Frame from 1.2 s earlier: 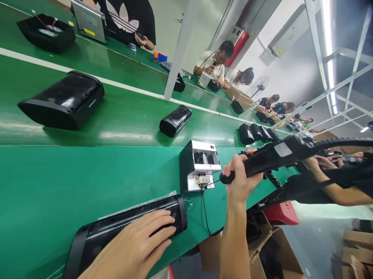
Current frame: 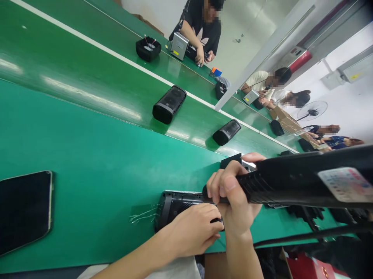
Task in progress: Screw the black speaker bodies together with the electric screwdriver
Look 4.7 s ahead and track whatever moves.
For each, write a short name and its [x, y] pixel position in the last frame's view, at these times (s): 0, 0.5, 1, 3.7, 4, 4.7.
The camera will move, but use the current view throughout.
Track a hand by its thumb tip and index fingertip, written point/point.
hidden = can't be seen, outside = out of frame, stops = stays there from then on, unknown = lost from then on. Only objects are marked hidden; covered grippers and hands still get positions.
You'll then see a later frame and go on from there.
black electric screwdriver: hidden [264, 215] [341, 201] hidden outside [322, 200]

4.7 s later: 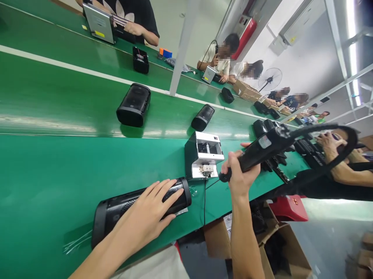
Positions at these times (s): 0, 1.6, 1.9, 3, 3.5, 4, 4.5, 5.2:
black electric screwdriver: [256, 153] hidden [295, 262] [296, 270] [288, 259] [261, 233] [244, 217] [268, 149]
black speaker body: [142, 211] [141, 212] [141, 211] [141, 212] [141, 212] [141, 208] [142, 205] [150, 205]

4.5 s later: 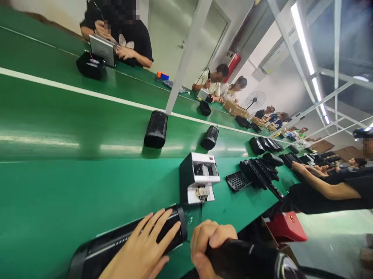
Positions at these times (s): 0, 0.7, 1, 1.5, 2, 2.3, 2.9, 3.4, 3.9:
black electric screwdriver: [248, 260] [262, 177] [275, 205] outside outside [209, 278] [261, 246] [263, 173] outside
black speaker body: [129, 246] [139, 244] [142, 242] [147, 239] [146, 239] [149, 243] [144, 240] [144, 238] [144, 241]
left hand: [173, 254]/[179, 228] [160, 247]/[179, 217] [152, 251]/[169, 218] [156, 254]/[170, 219] [158, 255]/[171, 219] [161, 261]/[172, 224] [162, 250]/[170, 219] [146, 234]/[166, 220] [158, 230]/[166, 215]
right hand: [200, 261]/[207, 249] [234, 173]/[246, 170] [238, 201]/[250, 192] outside outside/[200, 271] [172, 275]/[190, 275] [238, 240]/[252, 213] [230, 175]/[242, 171] outside

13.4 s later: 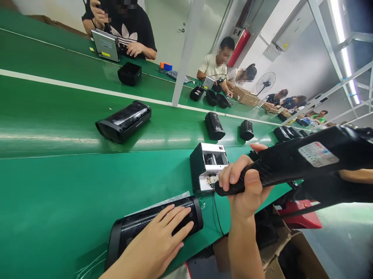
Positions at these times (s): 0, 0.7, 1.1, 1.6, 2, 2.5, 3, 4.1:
black electric screwdriver: [286, 163] [249, 180] [273, 173] [309, 164] [251, 168] [262, 162] [239, 162] [307, 182]
left hand: [187, 238]/[193, 224] [187, 237]/[193, 225] [188, 236]/[195, 231] [180, 235]/[194, 233] [180, 237]/[193, 235] [187, 242]/[194, 238] [189, 244]/[193, 238] [185, 239]/[193, 236]
right hand: [249, 167]/[252, 149] [209, 178]/[217, 172] unknown

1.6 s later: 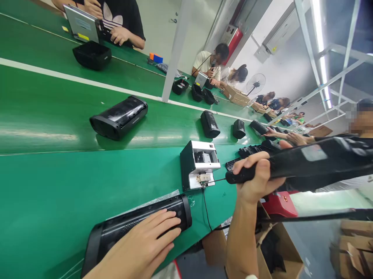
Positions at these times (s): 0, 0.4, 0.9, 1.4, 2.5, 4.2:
black electric screwdriver: [291, 163] [239, 166] [250, 162] [227, 162] [289, 180] hidden
left hand: [167, 236]/[182, 232] [168, 237]/[182, 234] [175, 242]/[182, 237] [177, 243]/[181, 237] [172, 239]/[182, 236] unknown
right hand: [264, 157]/[279, 147] [228, 164]/[238, 156] [217, 169]/[230, 144] [190, 173]/[202, 154] [290, 171]/[291, 155] unknown

